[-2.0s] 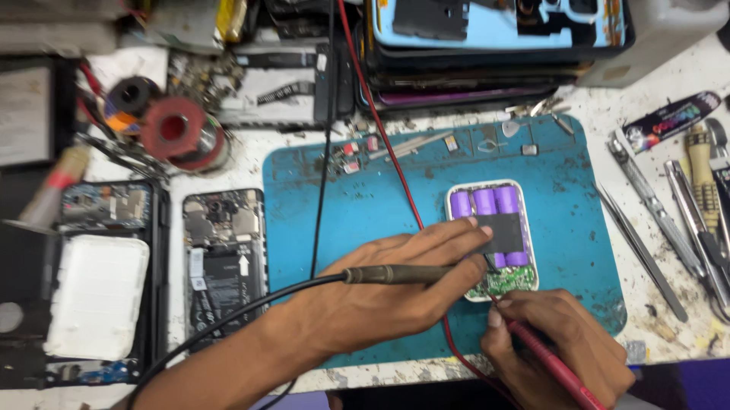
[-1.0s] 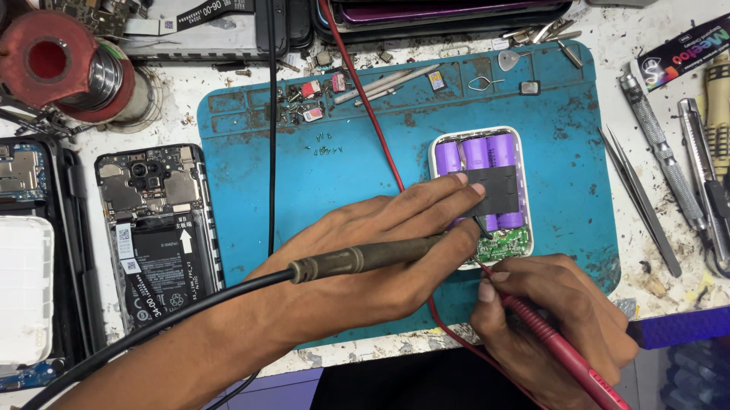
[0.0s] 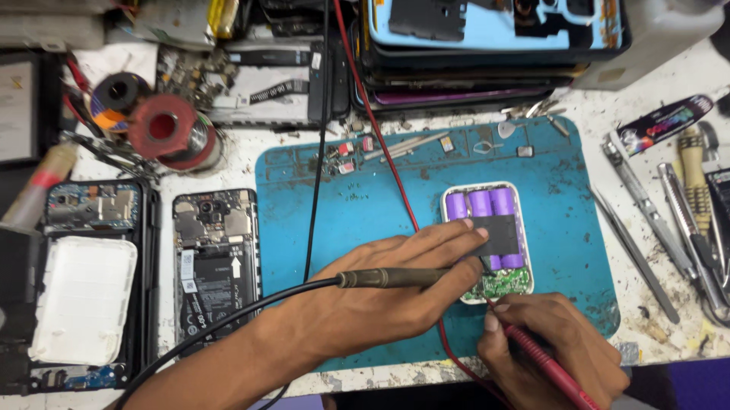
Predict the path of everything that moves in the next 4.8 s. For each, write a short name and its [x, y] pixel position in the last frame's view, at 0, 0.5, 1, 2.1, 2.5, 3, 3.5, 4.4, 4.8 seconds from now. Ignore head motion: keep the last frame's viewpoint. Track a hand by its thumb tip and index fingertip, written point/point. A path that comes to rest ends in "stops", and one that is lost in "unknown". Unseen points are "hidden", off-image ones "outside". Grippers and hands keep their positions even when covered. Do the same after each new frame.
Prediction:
red multimeter probe: [552, 368] [557, 371] [557, 372] [560, 368] [562, 367] [563, 367] [557, 364] [573, 368] [572, 369]
olive-black multimeter probe: [401, 278] [392, 284] [391, 285] [389, 287] [389, 288] [390, 287] [403, 278] [393, 287] [391, 287]

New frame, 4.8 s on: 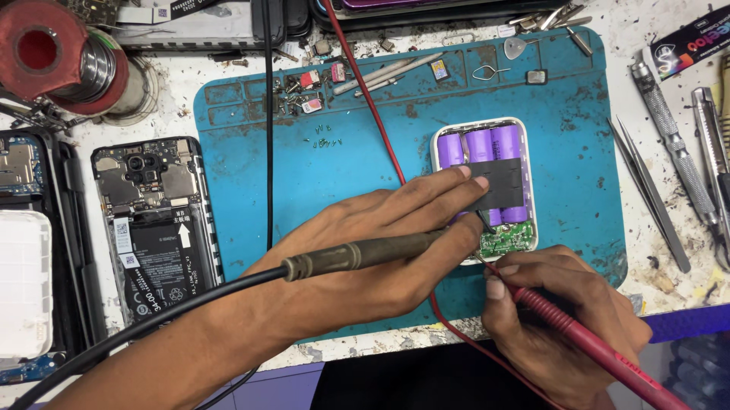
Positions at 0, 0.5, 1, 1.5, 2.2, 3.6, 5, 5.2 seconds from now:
red multimeter probe: [581, 336] [580, 337] [566, 323] [559, 320] [580, 344] [577, 332] [564, 326] [571, 332]
olive-black multimeter probe: [371, 252] [372, 252] [384, 240] [385, 239] [376, 253] [371, 251] [387, 243] [385, 247]

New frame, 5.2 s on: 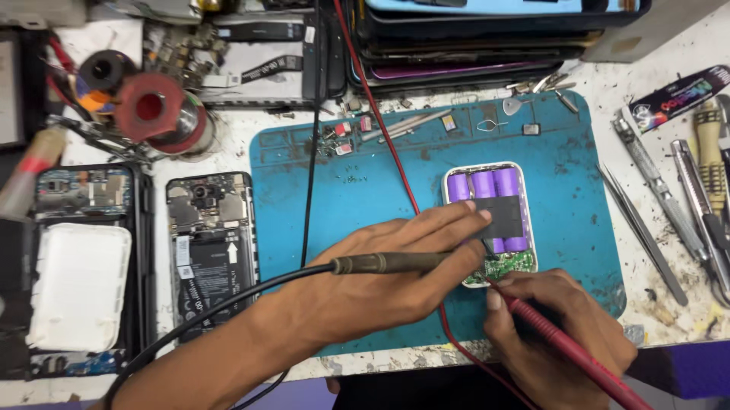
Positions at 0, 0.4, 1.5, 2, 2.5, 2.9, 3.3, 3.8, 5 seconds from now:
red multimeter probe: [567, 345] [564, 336] [563, 339] [562, 347] [561, 352] [648, 357] [709, 280] [686, 302] [640, 283]
olive-black multimeter probe: [400, 262] [392, 263] [391, 264] [393, 264] [400, 263] [386, 276] [364, 292] [367, 290] [395, 272]
left hand: [444, 268]/[467, 242] [439, 263]/[463, 236] [444, 267]/[464, 237] [440, 270]/[465, 242] [438, 280]/[469, 251] [437, 284]/[466, 258] [441, 299]/[465, 270] [441, 301]/[464, 272] [450, 292]/[474, 264]
right hand: [488, 290]/[517, 281] [485, 280]/[517, 274] [488, 282]/[514, 273] [488, 289]/[516, 281] [490, 292]/[515, 283] [541, 308]/[566, 302] [573, 294]/[581, 279] [555, 302]/[557, 284] [547, 287]/[547, 268]

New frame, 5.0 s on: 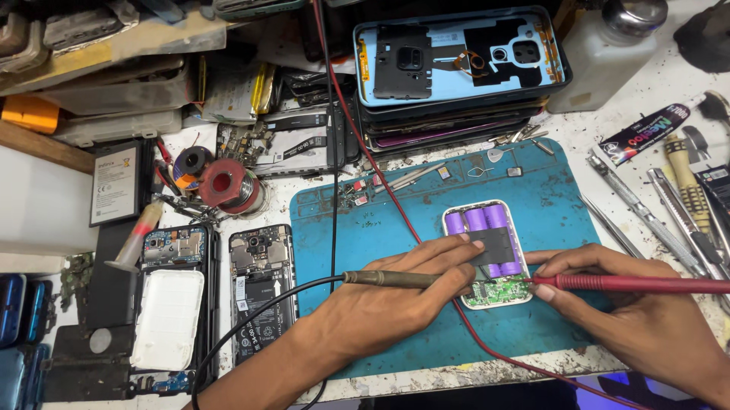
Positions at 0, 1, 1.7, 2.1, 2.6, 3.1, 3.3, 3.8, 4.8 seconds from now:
red multimeter probe: [633, 284] [647, 311] [630, 300] [632, 303] [659, 316] [661, 271] [657, 269] [658, 272] [648, 267]
olive-black multimeter probe: [398, 279] [376, 287] [398, 275] [400, 277] [371, 293] [366, 291] [364, 290] [364, 288] [404, 268]
right hand: [548, 295]/[547, 278] [547, 302]/[546, 291] [546, 296]/[550, 280] [544, 297]/[548, 281] [576, 299]/[575, 273] [551, 292]/[555, 272] [549, 287]/[553, 270] [552, 290]/[556, 273] [555, 284]/[552, 268]

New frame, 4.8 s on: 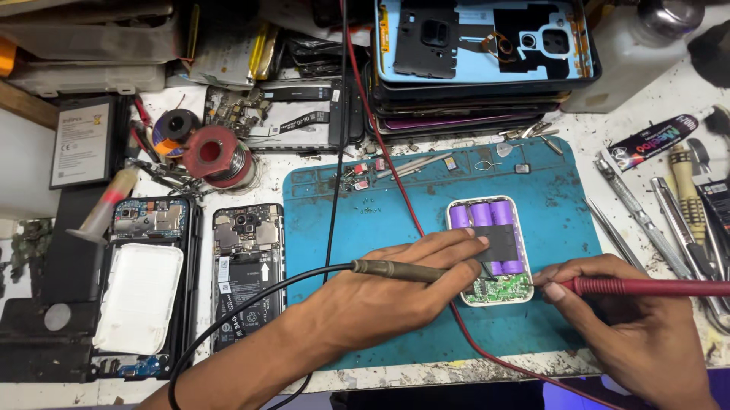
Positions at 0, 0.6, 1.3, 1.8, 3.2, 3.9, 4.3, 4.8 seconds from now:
red multimeter probe: [650, 287] [652, 292] [664, 338] [611, 382] [575, 364] [571, 362] [571, 363] [582, 367]
olive-black multimeter probe: [407, 271] [408, 274] [378, 287] [375, 286] [396, 273] [405, 271] [403, 272] [390, 280]
left hand: [444, 292]/[469, 262] [442, 294]/[467, 264] [432, 294]/[454, 269] [433, 289]/[457, 264] [441, 279]/[463, 251] stops
right hand: [554, 296]/[552, 280] [552, 297]/[552, 283] [555, 301]/[567, 293] [527, 310]/[544, 302] [522, 289]/[541, 295] stops

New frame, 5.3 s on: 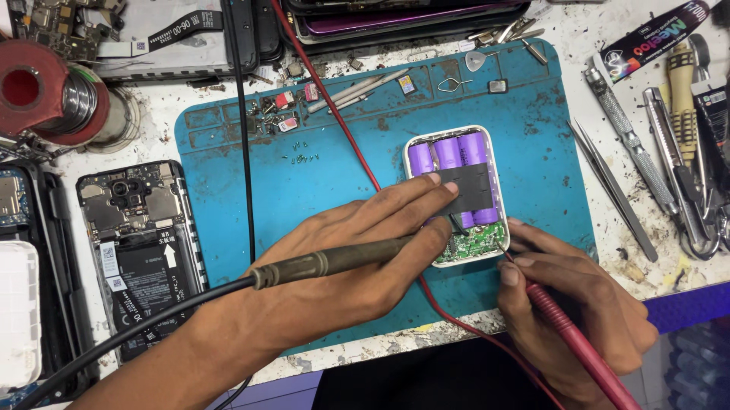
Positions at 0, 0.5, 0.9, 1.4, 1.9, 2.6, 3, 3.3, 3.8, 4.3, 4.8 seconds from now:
red multimeter probe: [573, 337] [570, 335] [563, 323] [561, 320] [573, 336] [588, 327] [627, 299] [649, 255] [643, 245] stops
olive-black multimeter probe: [338, 259] [345, 254] [361, 244] [361, 244] [351, 252] [332, 262] [325, 267] [321, 269] [317, 269] [313, 269] [334, 256]
left hand: [413, 253]/[433, 219] [411, 250]/[435, 218] [406, 256]/[437, 221] [406, 257]/[433, 225] [410, 256]/[433, 224] [408, 252]/[431, 217] [400, 258]/[428, 223] [398, 260]/[426, 228] [403, 259]/[428, 226] [406, 255]/[431, 223] [409, 257]/[430, 225]
right hand: [505, 254]/[532, 258] [505, 247]/[530, 254] [506, 251]/[527, 257] [506, 252]/[527, 256] [505, 257]/[528, 258] [513, 243]/[533, 250] [521, 269]/[546, 249] [550, 254]/[553, 231] [526, 255]/[535, 238] [521, 253]/[533, 242] [523, 254]/[529, 242]

